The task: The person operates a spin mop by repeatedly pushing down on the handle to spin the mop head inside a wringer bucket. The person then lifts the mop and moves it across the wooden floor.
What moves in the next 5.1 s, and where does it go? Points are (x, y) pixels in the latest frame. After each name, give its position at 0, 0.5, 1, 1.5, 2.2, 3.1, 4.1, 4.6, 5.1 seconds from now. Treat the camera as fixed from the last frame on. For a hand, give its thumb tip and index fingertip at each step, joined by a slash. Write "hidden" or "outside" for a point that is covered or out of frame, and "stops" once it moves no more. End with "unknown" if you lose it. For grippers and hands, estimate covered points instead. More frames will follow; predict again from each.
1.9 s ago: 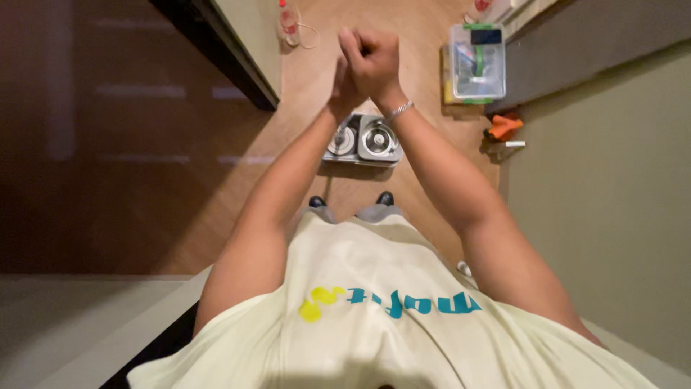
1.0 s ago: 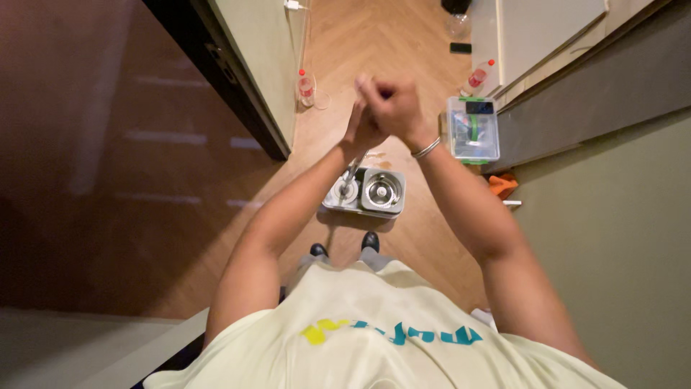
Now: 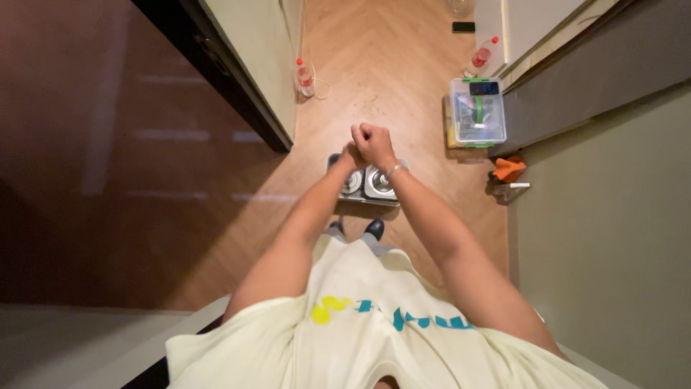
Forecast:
spin mop with metal handle and round white head: (352, 182) (360, 175) (358, 187) (362, 161) (354, 187) (352, 179) (352, 172) (352, 195) (357, 165)
left hand: (376, 157)/(376, 144) (399, 122)/(396, 113) (387, 151)/(386, 138) (398, 112)/(392, 104) (382, 153)/(381, 146) (386, 117)/(385, 114) (394, 112)/(391, 97) (376, 161)/(375, 149) (395, 106)/(392, 100)
right hand: (353, 128)/(364, 141) (360, 82)/(380, 109) (369, 124)/(375, 141) (374, 68)/(385, 98) (365, 126)/(370, 142) (362, 93)/(371, 115) (364, 76)/(375, 101) (354, 139)/(363, 151) (364, 83)/(374, 96)

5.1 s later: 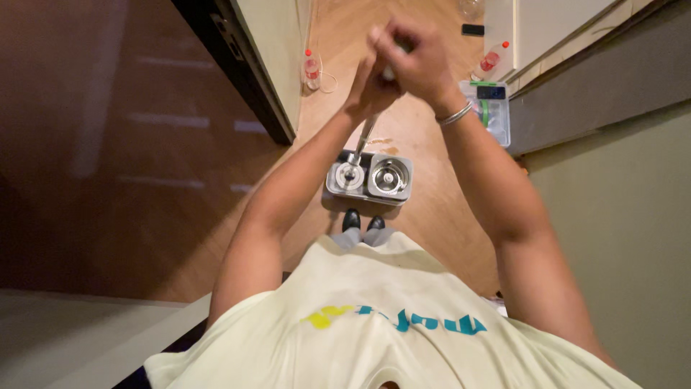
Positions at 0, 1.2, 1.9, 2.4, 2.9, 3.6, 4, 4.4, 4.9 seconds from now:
spin mop with metal handle and round white head: (364, 137) (358, 149) (356, 174) (368, 146) (353, 176) (358, 155) (360, 158) (354, 175) (356, 163)
left hand: (405, 79)/(402, 73) (396, 94)/(392, 82) (382, 138)/(380, 126) (402, 105)/(397, 94) (392, 112)/(391, 105) (387, 122)/(383, 98) (403, 103)/(401, 99) (383, 138)/(379, 129) (394, 119)/(388, 96)
right hand: (378, 43)/(387, 60) (362, 71)/(374, 81) (364, 108)/(371, 124) (369, 85)/(381, 95) (372, 80)/(381, 101) (350, 106)/(358, 109) (384, 51)/(386, 78) (364, 109)/(372, 124) (356, 102)/(368, 104)

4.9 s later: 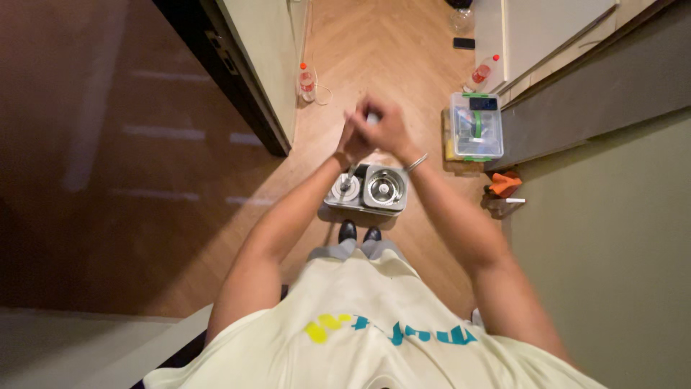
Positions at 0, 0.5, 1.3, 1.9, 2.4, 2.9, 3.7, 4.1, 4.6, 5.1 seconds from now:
spin mop with metal handle and round white head: (350, 175) (348, 183) (351, 168) (352, 182) (350, 180) (356, 173) (354, 170) (359, 159) (355, 180) (363, 154)
left hand: (387, 129)/(381, 107) (386, 122)/(384, 117) (385, 116)/(385, 112) (385, 139)/(382, 135) (375, 151)/(367, 137) (397, 115)/(393, 114) (378, 141)/(370, 115) (397, 107)/(398, 102) (380, 147)/(377, 134) (388, 112)/(388, 108)
right hand: (348, 115)/(361, 117) (364, 82)/(373, 105) (360, 87)/(370, 98) (365, 108)/(373, 122) (343, 138)/(357, 142) (385, 67)/(390, 96) (339, 127)/(352, 135) (383, 56)/(387, 84) (360, 123)/(366, 136) (365, 75)/(379, 98)

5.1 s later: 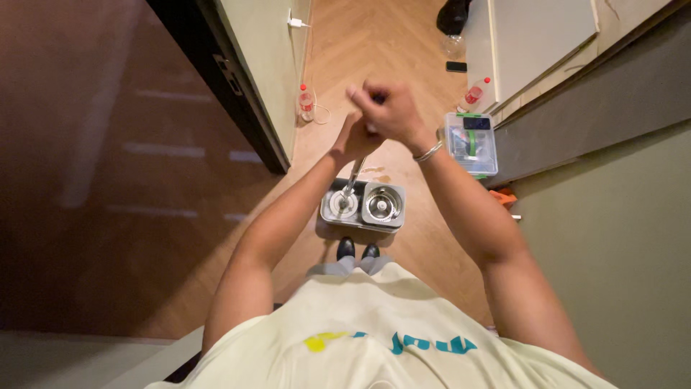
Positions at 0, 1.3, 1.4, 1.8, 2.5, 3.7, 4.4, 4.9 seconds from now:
spin mop with metal handle and round white head: (356, 171) (352, 173) (352, 174) (344, 206) (346, 184) (343, 203) (346, 203) (346, 194)
left hand: (381, 130)/(380, 126) (393, 124)/(388, 119) (395, 122)/(393, 119) (380, 155)/(377, 144) (388, 135)/(386, 120) (380, 153)/(380, 139) (376, 159)/(374, 150) (372, 160)/(365, 138)
right hand: (356, 94)/(369, 115) (365, 86)/(376, 108) (369, 73)/(378, 101) (360, 118)/(366, 139) (359, 110)/(368, 124) (344, 154)/(357, 156) (355, 128)/(362, 146) (340, 148)/(355, 153)

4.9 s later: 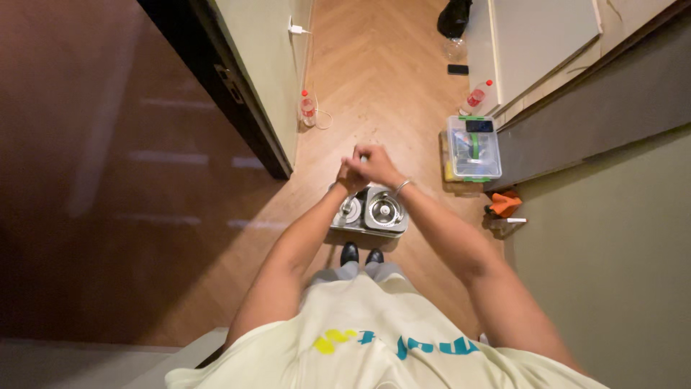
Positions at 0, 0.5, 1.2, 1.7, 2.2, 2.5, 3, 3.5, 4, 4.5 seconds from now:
spin mop with metal handle and round white head: (349, 204) (352, 202) (351, 200) (359, 182) (354, 208) (352, 203) (355, 192) (350, 217) (351, 194) (352, 212)
left hand: (376, 169)/(368, 148) (390, 143)/(387, 141) (371, 181)/(364, 166) (386, 134)/(387, 124) (377, 178)/(378, 167) (368, 181)/(365, 173) (382, 144)/(384, 141) (373, 185)/(372, 171) (375, 150)/(371, 133) (390, 158)/(390, 152)
right hand: (343, 158)/(358, 163) (364, 100)/(374, 123) (348, 161)/(357, 169) (360, 97)/(367, 115) (353, 154)/(360, 162) (348, 166)/(357, 170) (357, 100)/(362, 122) (348, 161)/(355, 173) (348, 134)/(358, 137) (373, 124)/(379, 140)

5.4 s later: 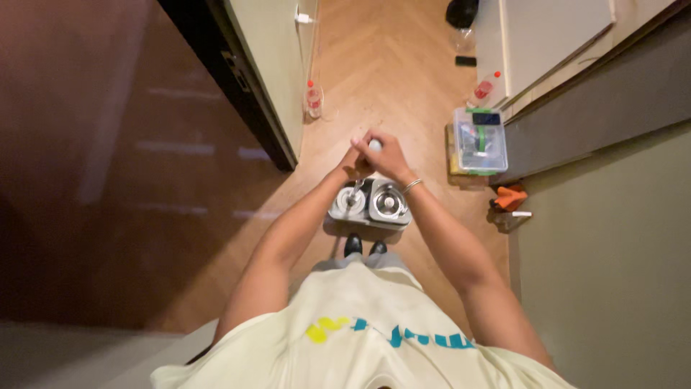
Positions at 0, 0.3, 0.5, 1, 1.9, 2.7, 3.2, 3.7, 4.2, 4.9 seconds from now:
spin mop with metal handle and round white head: (357, 186) (369, 170) (361, 191) (355, 200) (358, 204) (358, 193) (365, 181) (357, 199) (365, 179) (358, 207)
left hand: (380, 165)/(381, 139) (399, 125)/(395, 115) (398, 134)/(399, 130) (376, 179)/(377, 164) (392, 148)/(391, 146) (381, 169)/(380, 155) (396, 128)/(395, 128) (381, 167)/(381, 153) (383, 127)/(385, 124) (388, 164)/(388, 158)
right hand: (353, 144)/(362, 150) (383, 87)/(385, 105) (380, 102)/(386, 119) (360, 154)/(365, 163) (376, 103)/(377, 128) (360, 147)/(368, 155) (376, 88)/(381, 111) (358, 145)/(363, 154) (366, 130)/(370, 126) (374, 134)/(377, 152)

